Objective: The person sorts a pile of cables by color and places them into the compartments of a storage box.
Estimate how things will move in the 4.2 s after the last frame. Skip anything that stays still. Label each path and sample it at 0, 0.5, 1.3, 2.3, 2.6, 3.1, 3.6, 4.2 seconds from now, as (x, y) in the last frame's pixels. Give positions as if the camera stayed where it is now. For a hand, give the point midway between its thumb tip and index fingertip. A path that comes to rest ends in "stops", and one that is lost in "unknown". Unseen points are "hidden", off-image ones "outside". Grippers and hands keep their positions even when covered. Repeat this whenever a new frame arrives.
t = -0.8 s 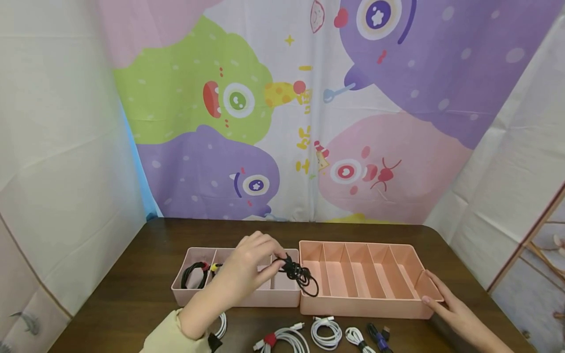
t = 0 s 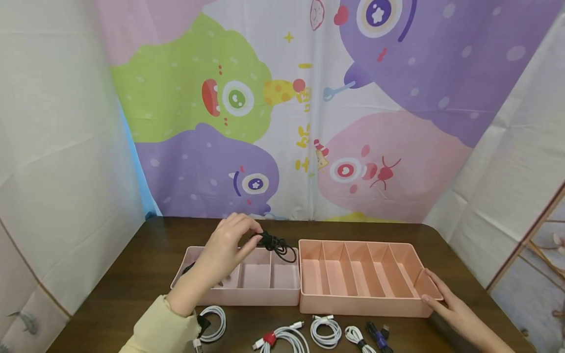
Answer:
bundled thin black cable: (276, 245) (264, 240) (254, 253) (255, 269) stops
left hand: (259, 232) (250, 228) (245, 238) (248, 252) (247, 253) (245, 254) (248, 252) (255, 251)

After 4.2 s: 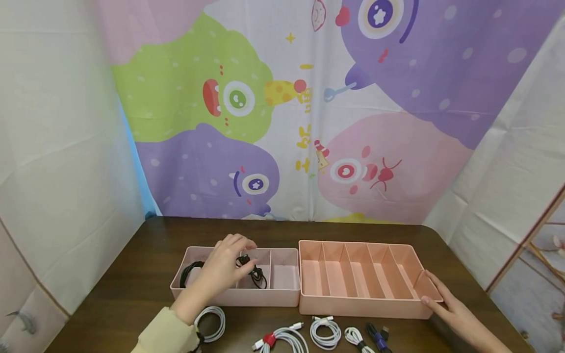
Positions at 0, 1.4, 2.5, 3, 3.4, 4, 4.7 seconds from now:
left hand: (255, 251) (279, 253) (318, 282) (335, 297) (354, 309) (370, 317) (379, 322)

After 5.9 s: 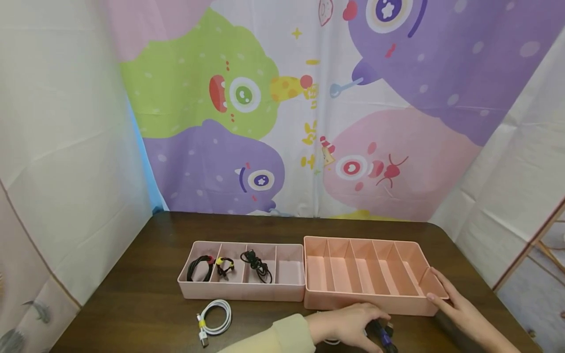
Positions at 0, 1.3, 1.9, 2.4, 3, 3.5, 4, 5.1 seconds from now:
black cable with blue strap: (385, 336) (384, 342) (382, 338) (377, 336) (374, 331) (369, 315) (360, 293) (328, 257)
left hand: (378, 326) (365, 333) (369, 328) (366, 323) (364, 318) (357, 300) (347, 282) (317, 249)

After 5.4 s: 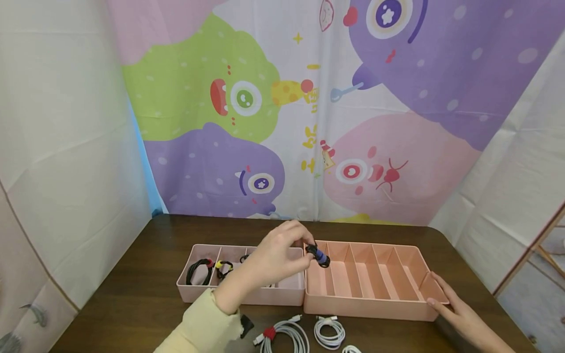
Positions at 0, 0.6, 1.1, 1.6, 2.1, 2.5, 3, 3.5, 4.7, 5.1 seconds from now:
black cable with blue strap: (319, 256) (301, 253) (293, 255) (291, 264) (290, 273) (289, 276) (288, 276) (293, 274) stops
left hand: (308, 248) (292, 245) (285, 247) (285, 255) (286, 263) (286, 267) (284, 263) (281, 254) (241, 237) (222, 239)

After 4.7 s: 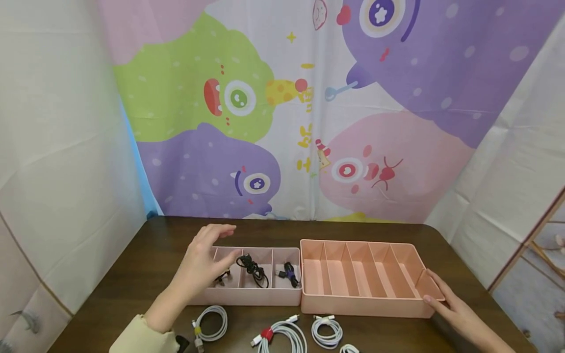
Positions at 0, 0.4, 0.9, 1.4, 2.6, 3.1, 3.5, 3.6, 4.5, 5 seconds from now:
left hand: (237, 238) (218, 241) (200, 246) (193, 257) (190, 266) stops
right hand: (416, 276) (416, 277) (417, 276) (416, 276) (416, 274) (404, 273) (394, 281) (392, 283) (361, 314) (355, 332)

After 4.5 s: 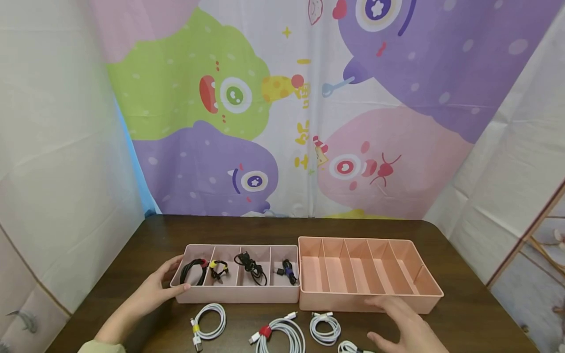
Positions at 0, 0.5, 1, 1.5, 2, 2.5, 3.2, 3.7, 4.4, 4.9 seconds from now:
white cable with black strap: (351, 348) (351, 348) (351, 348) (351, 348) (351, 347) (357, 348) (363, 345) (362, 340) (367, 317) (367, 297)
right hand: (359, 311) (353, 329) (353, 340) (355, 343) (358, 344) (358, 343) (354, 339) (356, 328) (365, 309) (364, 288)

